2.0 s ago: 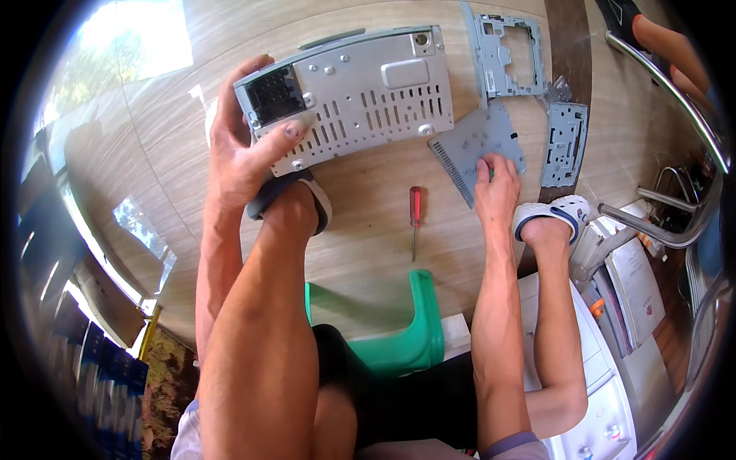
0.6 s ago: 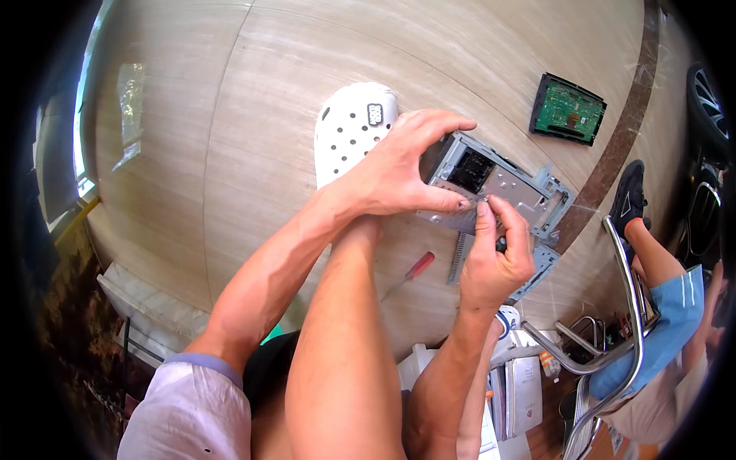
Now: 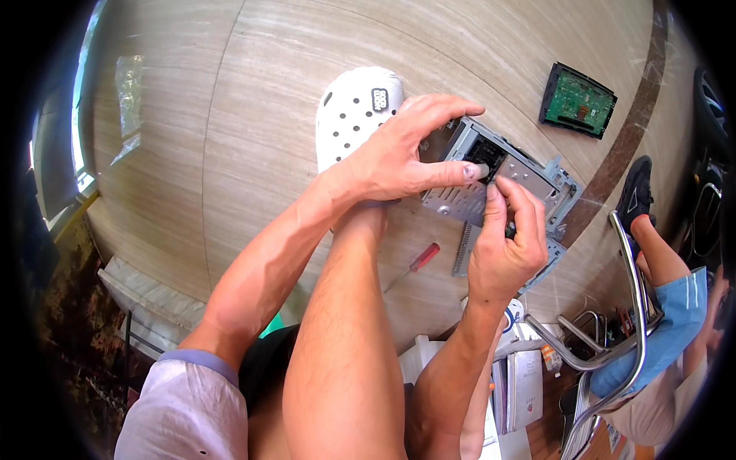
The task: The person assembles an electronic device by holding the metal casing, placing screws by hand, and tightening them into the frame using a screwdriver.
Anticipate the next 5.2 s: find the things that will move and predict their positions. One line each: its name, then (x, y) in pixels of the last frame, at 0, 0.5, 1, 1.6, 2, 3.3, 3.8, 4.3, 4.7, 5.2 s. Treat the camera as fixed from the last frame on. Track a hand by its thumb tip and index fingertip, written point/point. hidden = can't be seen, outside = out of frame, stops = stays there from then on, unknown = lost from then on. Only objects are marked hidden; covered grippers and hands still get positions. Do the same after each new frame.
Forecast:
green-handled screwdriver: (509, 231) (490, 234) (491, 243) (505, 247) (504, 239) (489, 272) (485, 266) (487, 266) (462, 261) (476, 274)
small silver screw: (492, 179) (472, 184) (463, 207) (469, 181) (472, 163) (424, 190) (425, 191) (425, 193) (415, 180) (424, 178)
left hand: (462, 189)/(476, 107) (434, 203)/(464, 104) (438, 219)/(458, 189) (481, 176)/(497, 164) (467, 155)/(468, 152) (411, 172)/(423, 187) unknown
right hand: (496, 190)/(503, 179) (468, 194)/(477, 184) (465, 213)/(468, 198) (522, 197)/(499, 162) (490, 198)/(489, 165) (505, 311)/(520, 264) (501, 297)/(515, 254) (500, 284)/(513, 259) (447, 271)/(478, 243) (452, 245)/(453, 202)

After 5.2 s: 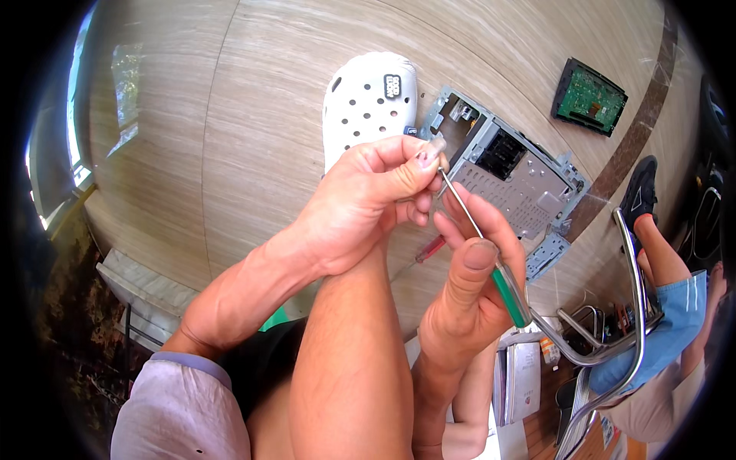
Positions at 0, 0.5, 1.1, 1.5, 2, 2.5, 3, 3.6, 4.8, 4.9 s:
green-handled screwdriver: (497, 274) (498, 265) (497, 261) (514, 263) (526, 267) (517, 270) (508, 277) (496, 276) (505, 273) (515, 272)
small silver screw: (442, 170) (451, 175) (454, 176) (457, 182) (463, 192) (458, 190) (459, 193) (451, 194) (452, 199) (453, 202)
left hand: (429, 155)/(443, 165) (442, 156)/(447, 165) (447, 164)/(451, 170) (453, 169)/(454, 176) (462, 173)/(463, 180) (457, 172)/(457, 186) (458, 175)/(457, 189) (450, 174)/(454, 182) (449, 183)/(453, 199) (453, 185)/(456, 202)
right hand: (475, 244)/(473, 197) (483, 228)/(472, 190) (475, 220)/(469, 192) (501, 233)/(484, 198) (518, 241)/(490, 206) (504, 241)/(482, 201) (493, 243)/(475, 205) (469, 235)/(463, 201) (471, 229)/(470, 205) (482, 234)/(477, 206)

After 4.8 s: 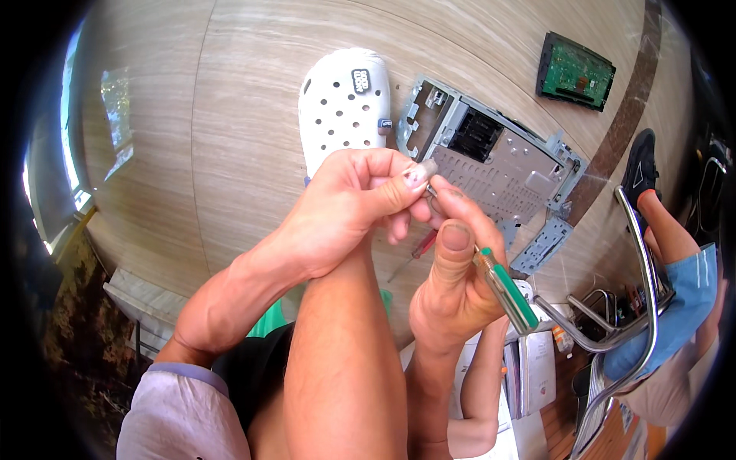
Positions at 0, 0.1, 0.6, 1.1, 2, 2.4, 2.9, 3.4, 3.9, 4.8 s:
green-handled screwdriver: (489, 262) (499, 260) (501, 281) (524, 308) (483, 294) (465, 279) (466, 273) (449, 258) (462, 215) (457, 196)
small silver screw: (428, 189) (429, 192) (430, 207) (435, 217) (432, 224) (431, 227) (430, 229) (429, 220) hidden hidden
left hand: (422, 172)/(430, 190) (426, 174)/(433, 192) (436, 185)/(432, 209) (442, 198)/(436, 217) (441, 211)/(432, 229) (439, 206)/(427, 228) (437, 204)/(430, 228) (433, 198)/(427, 225) (355, 165)/(364, 188) outside/(355, 433)
right hand: (445, 218)/(446, 194) (457, 222)/(454, 193) (441, 234)/(450, 211) (489, 272)/(503, 245) (430, 245)/(445, 228) (414, 235)/(436, 221) (422, 237)/(441, 221) (421, 229)/(436, 215) (436, 199)/(440, 193) (434, 194)/(445, 185)

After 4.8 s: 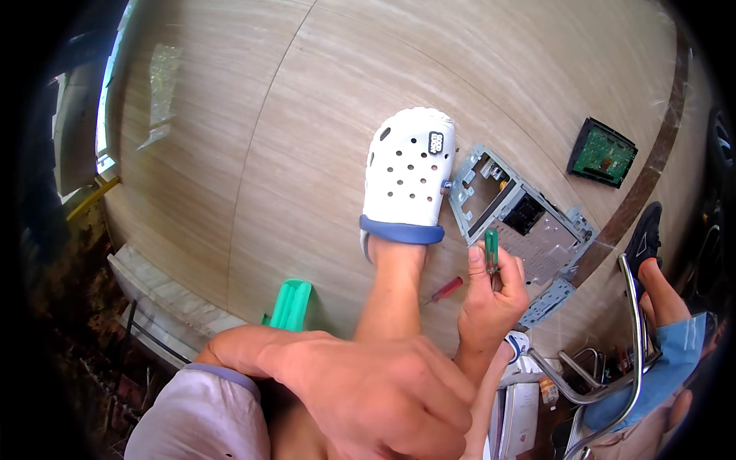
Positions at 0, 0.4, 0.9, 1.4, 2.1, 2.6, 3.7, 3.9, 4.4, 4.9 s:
green-handled screwdriver: (492, 255) (491, 252) (478, 260) (484, 259) (567, 336) (558, 334) (517, 298) stops
left hand: (446, 458)/(414, 438) (462, 445)/(432, 434) (457, 448)/(448, 439) (431, 253)/(424, 251) (462, 249)/(477, 223) (462, 250)/(474, 228) unknown
right hand: (473, 251)/(484, 245) (473, 250)/(485, 244) (463, 249)/(475, 238) (469, 246)/(485, 241) (579, 352)/(562, 310) (550, 326)/(560, 303) (515, 294)/(539, 289) (513, 291)/(534, 286) unknown

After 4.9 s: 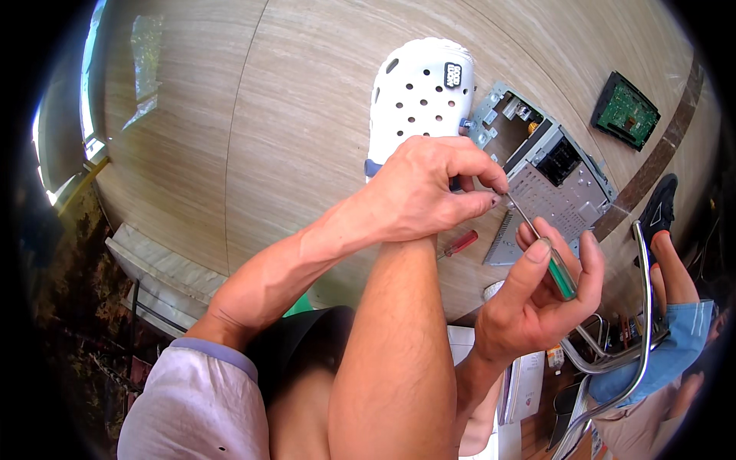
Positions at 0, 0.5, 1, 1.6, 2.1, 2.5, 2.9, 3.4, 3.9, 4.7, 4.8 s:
green-handled screwdriver: (550, 255) (555, 254) (556, 257) (543, 257) (538, 258) (541, 256) (536, 256) (534, 256) (530, 256) (537, 257) (530, 257)
right hand: (543, 247)/(593, 233) (541, 239)/(578, 239) (542, 233)/(584, 231) (524, 245)/(568, 237) (527, 249)/(568, 233) (529, 245)/(577, 234) (526, 245)/(569, 234) (535, 249)/(573, 238) (524, 249)/(566, 228) (530, 249)/(578, 227) (521, 257)/(573, 230)

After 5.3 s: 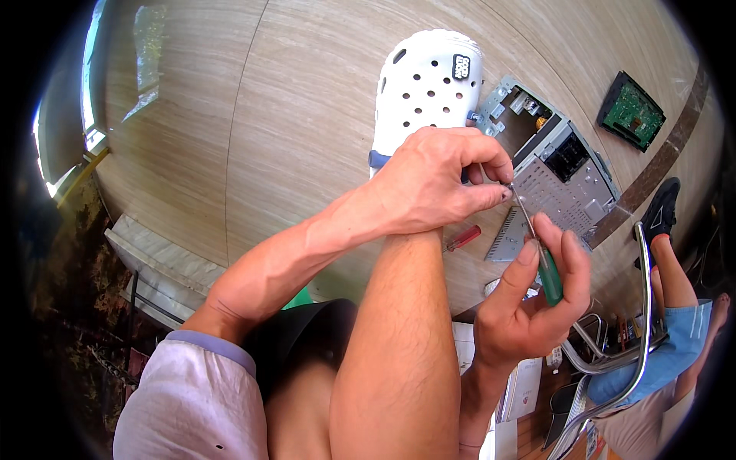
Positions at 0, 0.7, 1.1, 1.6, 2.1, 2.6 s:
right hand: (529, 249)/(574, 227) (531, 245)/(578, 220) (524, 244)/(553, 230) (529, 233)/(563, 226) (529, 239)/(559, 221) (530, 239)/(543, 238)

